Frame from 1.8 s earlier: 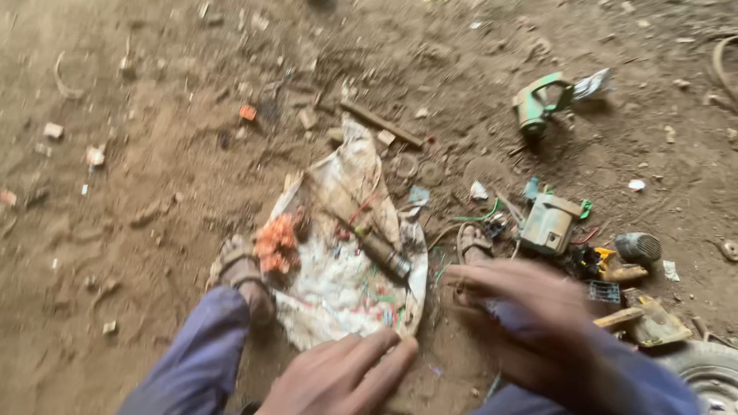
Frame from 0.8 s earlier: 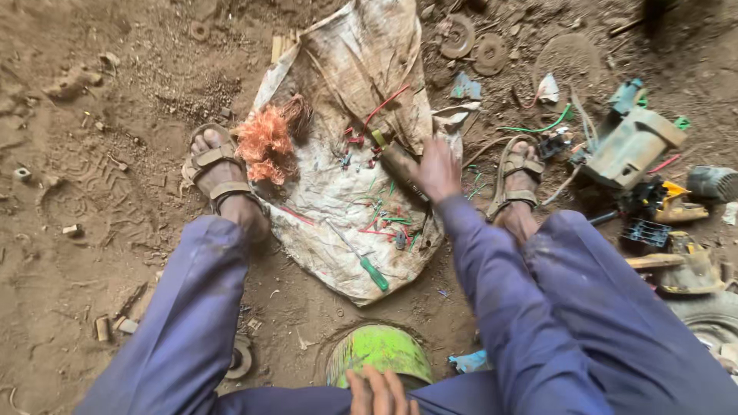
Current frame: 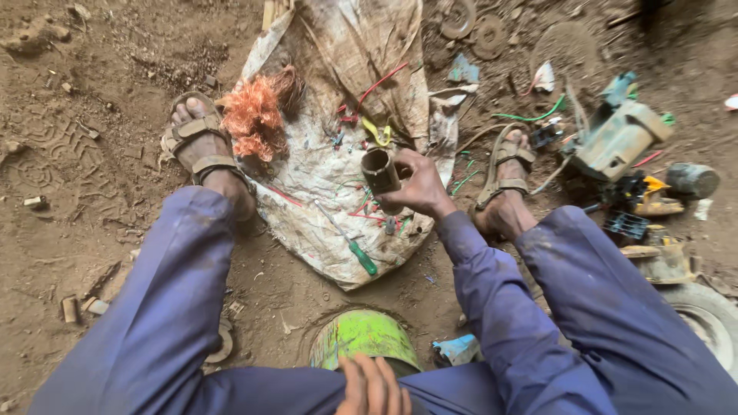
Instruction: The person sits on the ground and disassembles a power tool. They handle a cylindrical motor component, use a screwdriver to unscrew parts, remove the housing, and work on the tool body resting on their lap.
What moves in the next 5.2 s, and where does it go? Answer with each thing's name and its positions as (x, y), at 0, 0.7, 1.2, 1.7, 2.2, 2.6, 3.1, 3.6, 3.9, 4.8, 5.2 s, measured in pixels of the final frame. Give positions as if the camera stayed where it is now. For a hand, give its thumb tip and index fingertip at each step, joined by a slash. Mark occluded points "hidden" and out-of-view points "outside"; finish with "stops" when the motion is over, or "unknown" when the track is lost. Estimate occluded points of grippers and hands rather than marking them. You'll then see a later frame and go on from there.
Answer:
cylindrical metal tool component: (382, 179) (465, 314) (445, 298) (447, 296) (450, 334) (445, 333) (436, 336) (424, 342) (414, 331) (424, 324) (414, 324)
left hand: (383, 381)/(396, 368) (447, 362)/(449, 258) (385, 277)/(391, 256) (394, 278)/(385, 238) (404, 305)/(432, 264) (395, 309)/(409, 277) (387, 309)/(386, 296) (370, 349)/(375, 306) (356, 350)/(351, 314) (374, 319)/(377, 291) (371, 343)/(370, 299)
right hand: (383, 191)/(387, 165) (449, 337)/(450, 280) (457, 354)/(432, 322) (458, 352)/(446, 332) (462, 365)/(452, 353) (453, 370)/(459, 358) (435, 366)/(449, 328) (452, 360)/(455, 316) (459, 338)/(452, 292) (456, 316)/(457, 291) (453, 323)/(451, 304)

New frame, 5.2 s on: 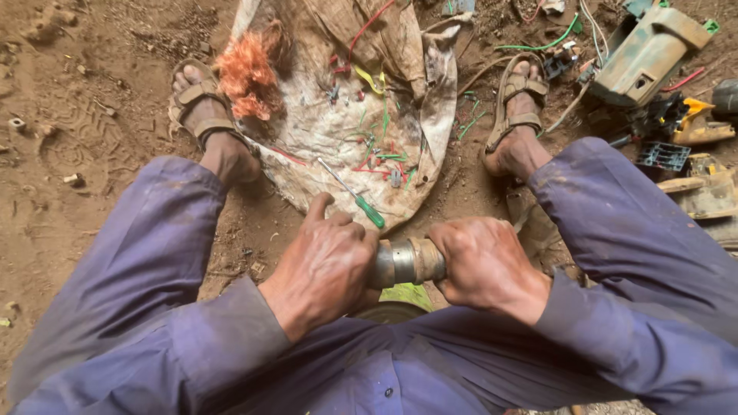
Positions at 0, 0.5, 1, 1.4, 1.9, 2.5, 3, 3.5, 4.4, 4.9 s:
cylindrical metal tool component: (394, 263) (393, 252) (404, 239) (404, 245) (410, 258) (402, 229) (416, 182) (418, 190) (413, 181) (380, 183)
left hand: (366, 289)/(362, 248) (361, 293)/(367, 197) (346, 225)/(369, 171) (356, 226)/(363, 198) (364, 238)/(361, 230) (346, 202)/(392, 144) (410, 233)/(388, 208) (428, 208)/(414, 164) (440, 238)/(438, 218) (380, 224)/(378, 226)
right hand: (447, 268)/(444, 250) (448, 294)/(447, 271) (453, 298)/(455, 277) (449, 298)/(457, 275) (457, 305)/(459, 283) (432, 292)/(444, 278) (430, 257)/(434, 250) (427, 270)/(437, 250) (415, 256)/(418, 233) (432, 281)/(429, 248)

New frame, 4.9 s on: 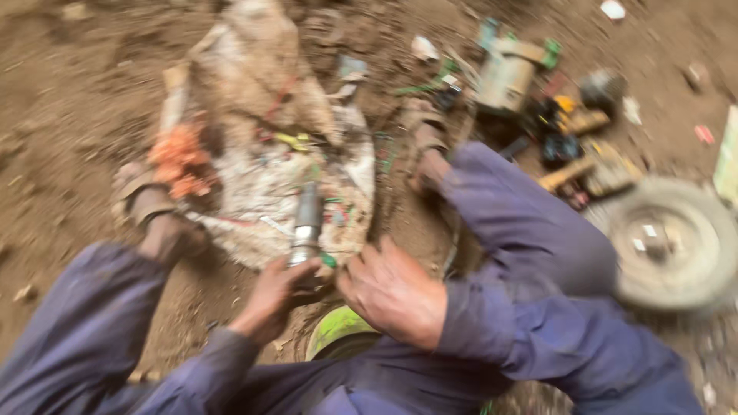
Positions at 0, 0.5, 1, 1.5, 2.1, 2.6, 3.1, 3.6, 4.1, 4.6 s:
cylindrical metal tool component: (307, 227) (308, 218) (309, 211) (310, 204) (321, 193) (318, 188) stops
long steel rod: (515, 148) (515, 148) (507, 162) (492, 163) (665, 80) (316, 191) (302, 213) (286, 217) (285, 216) (301, 200)
left hand: (313, 264)/(315, 267) (261, 284)/(262, 280) (278, 279)/(287, 282) (327, 218)/(310, 222) (338, 210)/(334, 215) (333, 203)/(331, 210) (340, 201)/(335, 204) stops
right hand: (350, 299)/(339, 269) (500, 250)/(503, 250) (451, 183)/(462, 185) (473, 174)/(477, 177) (687, 209)/(686, 193) (348, 194)/(351, 179) (336, 212)/(334, 205) (322, 218)/(320, 210) (321, 203)/(322, 193) (328, 184)/(328, 182)

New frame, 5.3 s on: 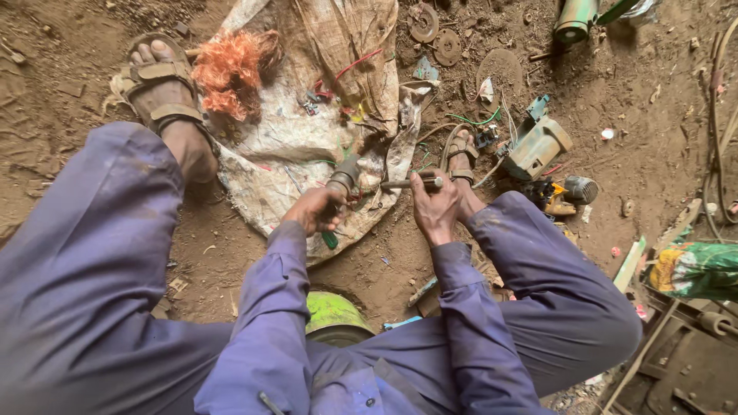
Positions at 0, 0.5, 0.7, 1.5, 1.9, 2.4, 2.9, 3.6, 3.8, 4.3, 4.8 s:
cylindrical metal tool component: (343, 180) (371, 180) (369, 176) (380, 172) (383, 178) (393, 164) (410, 159) (376, 178) (371, 175) (382, 189) (387, 182)
long steel rod: (412, 183) (431, 178) (423, 179) (425, 179) (429, 177) (440, 186) (430, 188) (407, 197) (398, 196) (420, 205) (540, 269)
left hand: (345, 203)/(347, 203) (356, 220)/(367, 192) (357, 218)/(363, 190) (371, 217)/(373, 187) (375, 221)/(385, 186) (381, 217)/(387, 188) (397, 215)/(390, 188) (389, 184)/(377, 140) (392, 191)/(363, 129) (409, 218)/(386, 144) (401, 214)/(386, 136)
right hand: (414, 167)/(415, 175) (426, 172)/(429, 169) (424, 172)/(429, 168) (424, 174)/(427, 169) (423, 173)/(425, 170) (408, 180)/(409, 168) (400, 186)/(398, 172) (378, 207)/(378, 188) (365, 211)/(371, 189) (380, 222)/(398, 182) (520, 248)/(489, 234)

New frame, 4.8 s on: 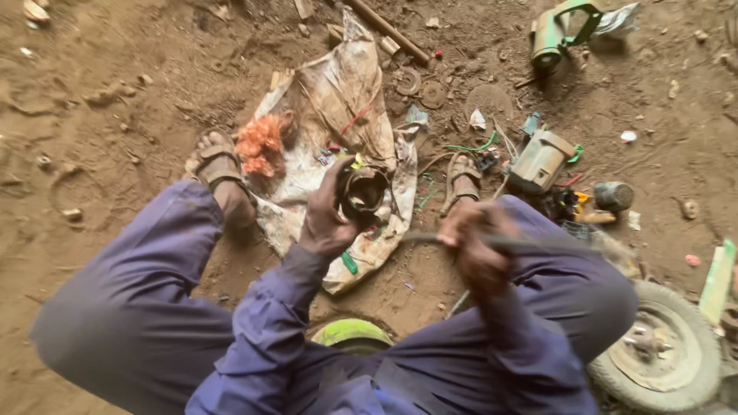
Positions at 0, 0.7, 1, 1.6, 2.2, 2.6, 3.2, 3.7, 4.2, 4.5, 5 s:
cylindrical metal tool component: (363, 194) (360, 192) (359, 192) (363, 188) (363, 189) (347, 192) (367, 223) (351, 227) (362, 195) stops
long steel rod: (502, 243) (531, 274) (452, 217) (617, 305) (443, 223) (481, 208) (486, 229) (488, 241) (485, 236) (480, 239) (475, 234)
left hand: (383, 220)/(354, 158) (375, 213)/(338, 144) (376, 215)/(335, 146) (374, 205)/(343, 147) (367, 201)/(344, 145) (353, 194)/(322, 152) (356, 213)/(358, 184) (355, 212)/(336, 199) (345, 213)/(324, 211) (376, 231)/(363, 227) (384, 216)/(372, 213)
right hand: (477, 226)/(454, 222) (467, 284)/(457, 258) (461, 259)/(449, 249) (495, 303)/(479, 272) (433, 265)/(419, 256) (477, 241)/(461, 229) (478, 262)/(467, 237) (485, 283)/(470, 253) (481, 272)/(468, 245) (474, 270)/(465, 246) (470, 259)/(466, 238)

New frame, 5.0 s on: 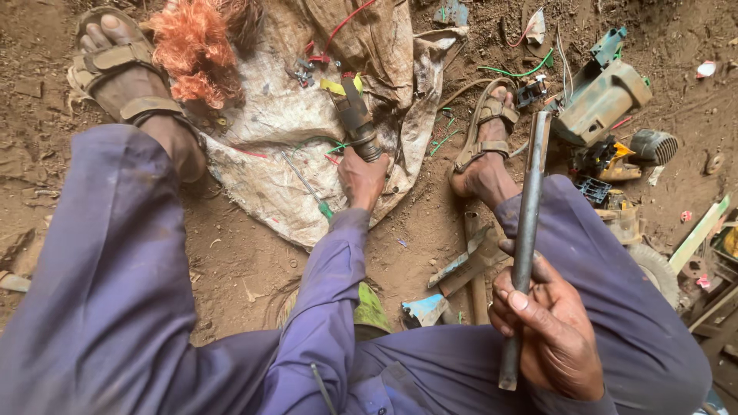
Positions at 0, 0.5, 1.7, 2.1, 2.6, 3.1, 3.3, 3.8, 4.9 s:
cylindrical metal tool component: (359, 121) (329, 119) (320, 116) (338, 118) (343, 116) (340, 113) stops
long steel rod: (525, 249) (524, 245) (523, 252) (482, 242) (431, 115) (400, 79) (361, 100) stops
left hand: (382, 153)/(366, 145) (337, 143)/(349, 142) (328, 117)/(307, 105) (351, 121)/(328, 89) (367, 104)/(348, 72) (361, 103)/(347, 62) (355, 105)/(344, 64) (351, 106)/(338, 69) (343, 115)/(338, 69)
right hand: (516, 296)/(506, 241) (515, 290)/(504, 237) (512, 288)/(503, 234) (467, 270)/(466, 235) (418, 198)/(424, 161) (392, 142)/(377, 129) (367, 126)/(364, 144) (367, 130)/(367, 150) (363, 129)/(365, 154)

